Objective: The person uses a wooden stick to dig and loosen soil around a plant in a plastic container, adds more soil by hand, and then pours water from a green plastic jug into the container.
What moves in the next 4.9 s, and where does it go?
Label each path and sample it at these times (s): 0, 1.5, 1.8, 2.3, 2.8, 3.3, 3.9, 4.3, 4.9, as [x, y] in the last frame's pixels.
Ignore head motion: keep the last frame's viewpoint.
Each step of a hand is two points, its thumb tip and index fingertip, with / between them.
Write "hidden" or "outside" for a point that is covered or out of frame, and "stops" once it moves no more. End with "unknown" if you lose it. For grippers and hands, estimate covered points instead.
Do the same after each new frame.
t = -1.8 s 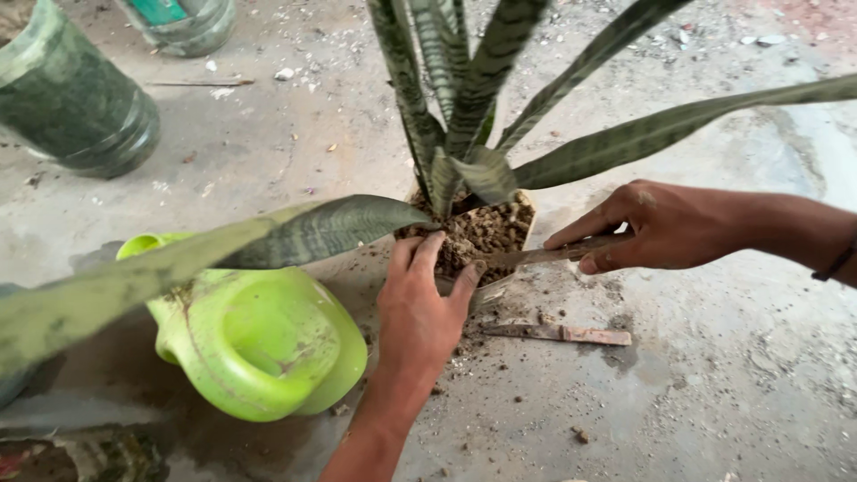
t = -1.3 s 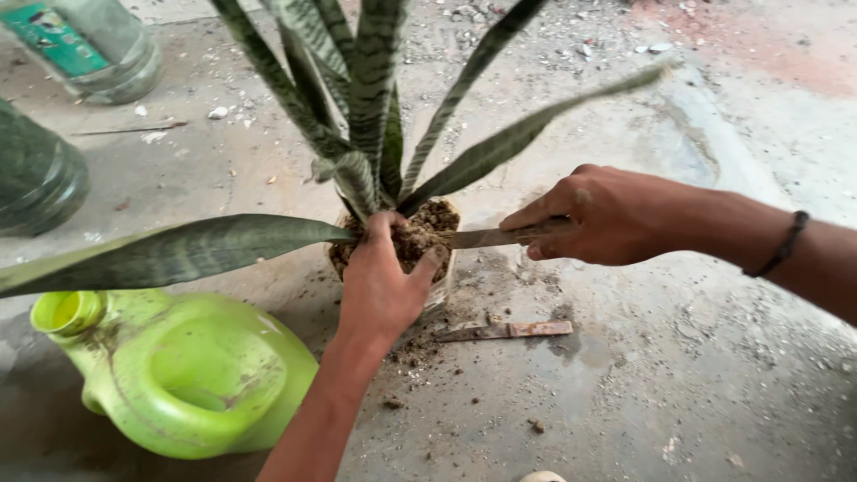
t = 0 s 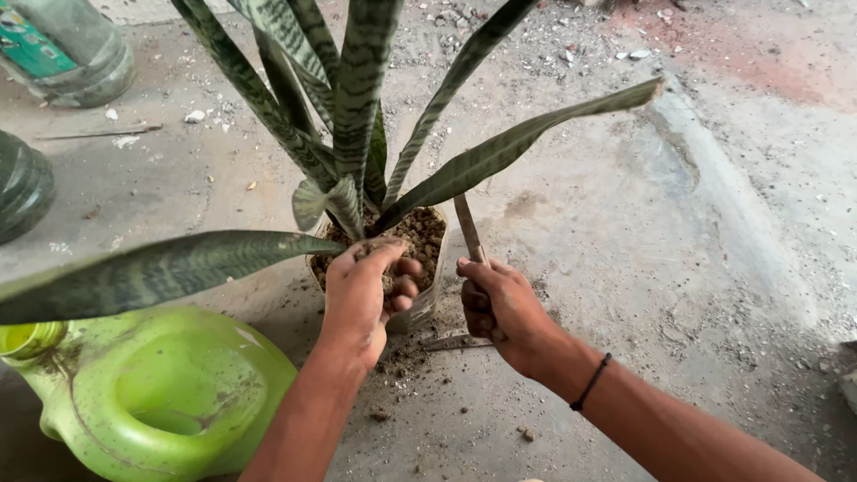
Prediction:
flat wooden stick: [473, 244] [489, 257] [488, 253] [531, 238] [546, 254] [454, 281] [474, 251] [467, 268] [464, 247]
snake plant in plastic container: [379, 245] [379, 245] [379, 245] [379, 245] [379, 245] [379, 245] [399, 272] [394, 272] [388, 269]
left hand: [398, 249]/[403, 252] [388, 233]/[396, 238] [377, 228]/[390, 256] [340, 267]/[366, 264] [382, 274]/[405, 261] [371, 341]/[368, 300] [369, 322]/[370, 318] [366, 323]/[367, 312] [359, 314]/[363, 309]
right hand: [464, 265]/[476, 280] [476, 264]/[486, 283] [480, 265]/[487, 283] [525, 258]/[515, 272] [582, 278]/[563, 260] [483, 286]/[479, 286] [530, 245]/[520, 241] [485, 277]/[467, 270] [472, 238]/[458, 234]

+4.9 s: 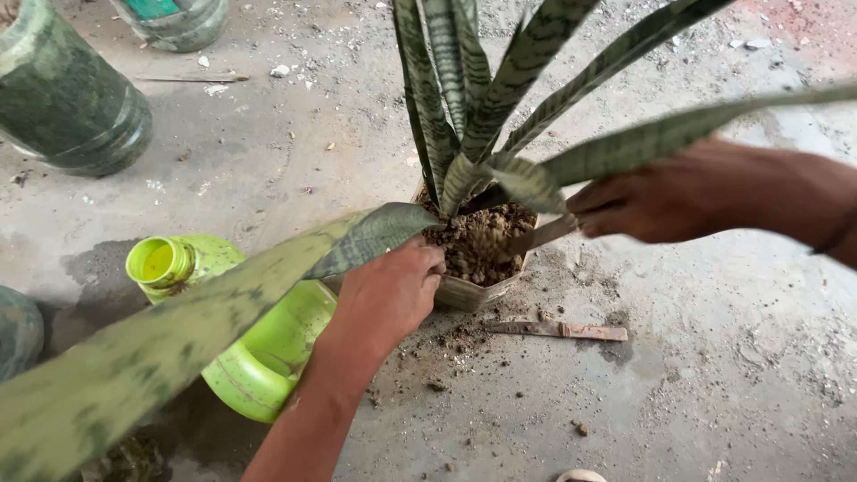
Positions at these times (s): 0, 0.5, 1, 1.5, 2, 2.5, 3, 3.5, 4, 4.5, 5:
flat wooden stick: [556, 229] [544, 255] [528, 260] [509, 276] [524, 262] [539, 252] [516, 213] [527, 214] [527, 228] [546, 223] [564, 179]
left hand: [434, 280]/[436, 276] [411, 246]/[390, 237] [409, 251]/[381, 229] [411, 260]/[392, 240] [413, 257]/[396, 242] [411, 259]/[400, 254] [456, 274]/[392, 238] [452, 277]/[399, 237] [444, 280]/[421, 215] [442, 272]/[399, 216] [446, 274]/[401, 232]
right hand: [568, 221]/[550, 215] [575, 266]/[565, 253] [546, 273]/[538, 261] [515, 298]/[508, 266] [554, 279]/[541, 255] [566, 269]/[551, 244] [583, 157]/[564, 153] [570, 137]/[591, 146] [556, 142]/[571, 162] [606, 117]/[602, 143] [621, 75]/[616, 107]

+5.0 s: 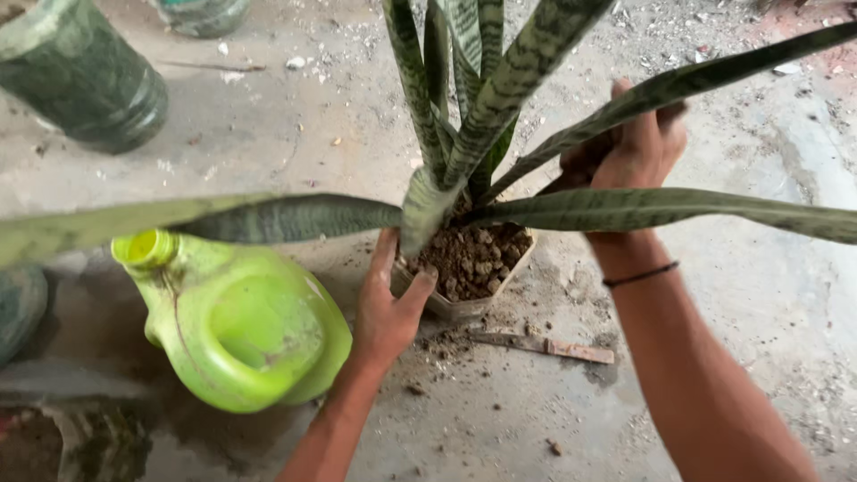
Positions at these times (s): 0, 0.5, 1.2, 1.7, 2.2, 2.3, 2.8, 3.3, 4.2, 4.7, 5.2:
flat wooden stick: [560, 185] [554, 184] [563, 160] [545, 183] [518, 230] [508, 225] [508, 228] [554, 192] [542, 199] [503, 250] [507, 252]
left hand: [434, 270]/[394, 223] [462, 289]/[395, 227] [455, 293]/[399, 228] [448, 288]/[396, 226] [443, 287]/[392, 224] [441, 287]/[392, 223] [444, 287]/[394, 222] [430, 289]/[388, 226] [453, 283]/[381, 210] [450, 285]/[381, 211] [438, 285]/[415, 243]
right hand: [627, 82]/[619, 115] [635, 87]/[625, 135] [589, 67]/[588, 66] [631, 106]/[597, 125] [588, 146]/[597, 179] [615, 129]/[629, 170] [648, 86]/[639, 158] [613, 98]/[616, 140] [567, 105]/[574, 123] [558, 131]/[564, 151] [563, 139]/[566, 164]

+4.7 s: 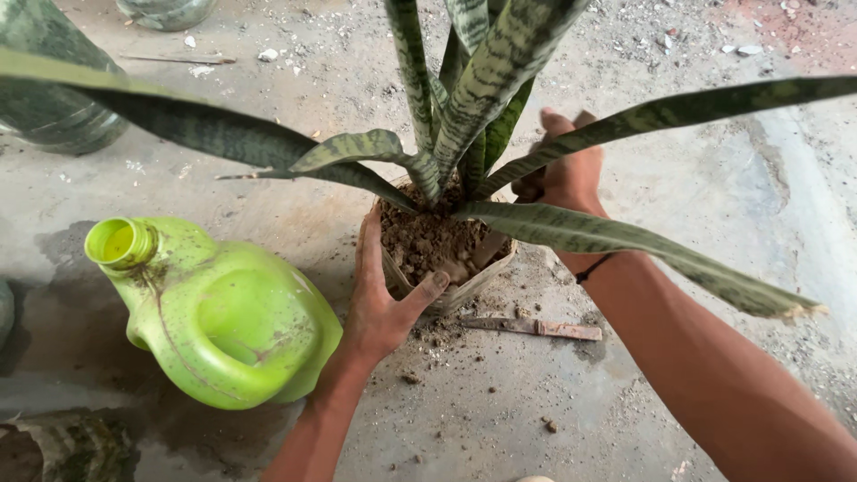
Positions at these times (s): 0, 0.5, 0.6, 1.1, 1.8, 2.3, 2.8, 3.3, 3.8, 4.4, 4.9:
flat wooden stick: [495, 242] [500, 244] [489, 243] [494, 242] [522, 202] [539, 199] [567, 178] [565, 172] [539, 196] [561, 180] [556, 197]
left hand: [445, 279]/[371, 208] [433, 280]/[407, 239] [424, 278]/[414, 248] [433, 276]/[431, 246] [436, 267]/[464, 243] [432, 255]/[443, 240] [431, 247]/[438, 233] [442, 234]/[428, 246] [442, 253]/[460, 237] [424, 262]/[425, 236] [447, 276]/[435, 236]
right hand: [545, 121]/[553, 140] [551, 128]/[555, 152] [562, 122]/[562, 144] [553, 138]/[560, 171] [578, 124]/[582, 171] [593, 122]/[597, 162] [649, 75]/[645, 110] [646, 76]/[643, 106] [606, 99]/[606, 135] [634, 82]/[634, 118] [612, 103]/[612, 145]

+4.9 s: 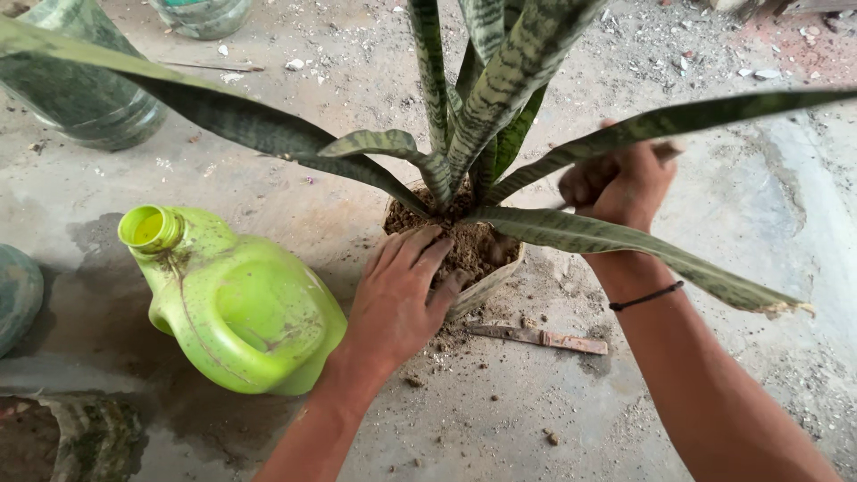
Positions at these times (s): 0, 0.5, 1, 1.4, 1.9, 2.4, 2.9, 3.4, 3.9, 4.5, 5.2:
flat wooden stick: [561, 205] [551, 209] [556, 203] [553, 211] [555, 210] [576, 200] [505, 250] [515, 256] [509, 252] [625, 202] [562, 285]
left hand: [454, 278]/[443, 240] [468, 289]/[443, 243] [467, 295]/[445, 243] [466, 300]/[446, 245] [468, 302]/[448, 245] [463, 305]/[462, 248] [430, 299]/[411, 238] [438, 306]/[426, 261] [436, 311]/[419, 251] [433, 297]/[379, 257] [418, 271]/[399, 217]
right hand: [616, 118]/[616, 156] [627, 138]/[622, 191] [653, 123]/[628, 174] [630, 144]/[615, 179] [635, 147]/[623, 189] [672, 118]/[638, 166] [648, 134]/[636, 196] [607, 178]/[608, 220] [597, 179]/[597, 217] [786, 135]/[715, 193] [528, 220]/[529, 227]

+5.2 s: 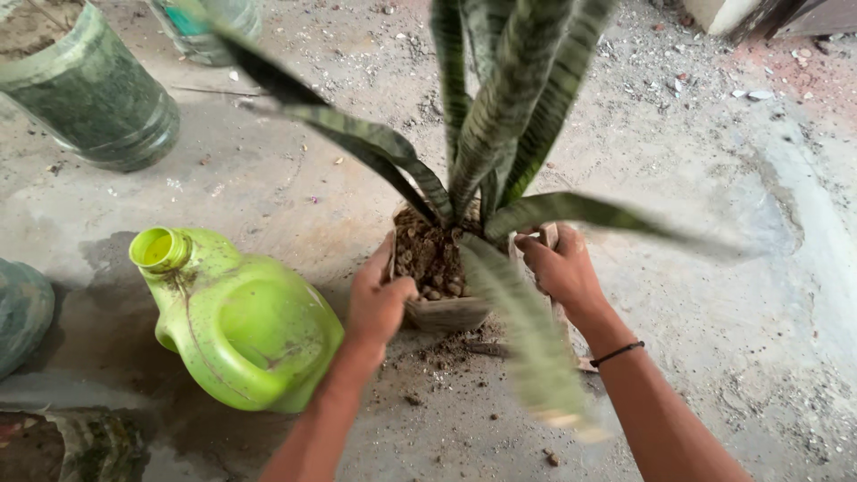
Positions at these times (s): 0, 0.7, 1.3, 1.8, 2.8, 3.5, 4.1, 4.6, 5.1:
flat wooden stick: [557, 305] [533, 316] [531, 303] [516, 316] [489, 345] [505, 312] [536, 322] [645, 212] [522, 245]
left hand: [411, 290]/[395, 237] [435, 299]/[388, 284] [403, 274]/[382, 267] [407, 288]/[385, 257] [404, 264]/[369, 239] [420, 278]/[362, 246] [389, 257]/[401, 260] [453, 288]/[455, 288] [439, 281]/[445, 296]
right hand: [523, 240]/[524, 248] [517, 243]/[514, 240] [513, 240]/[514, 240] [509, 250]/[510, 245] [502, 252]/[505, 233] [505, 242]/[513, 212] [499, 249]/[504, 234] [795, 152]/[735, 204] [584, 192]/[579, 222]

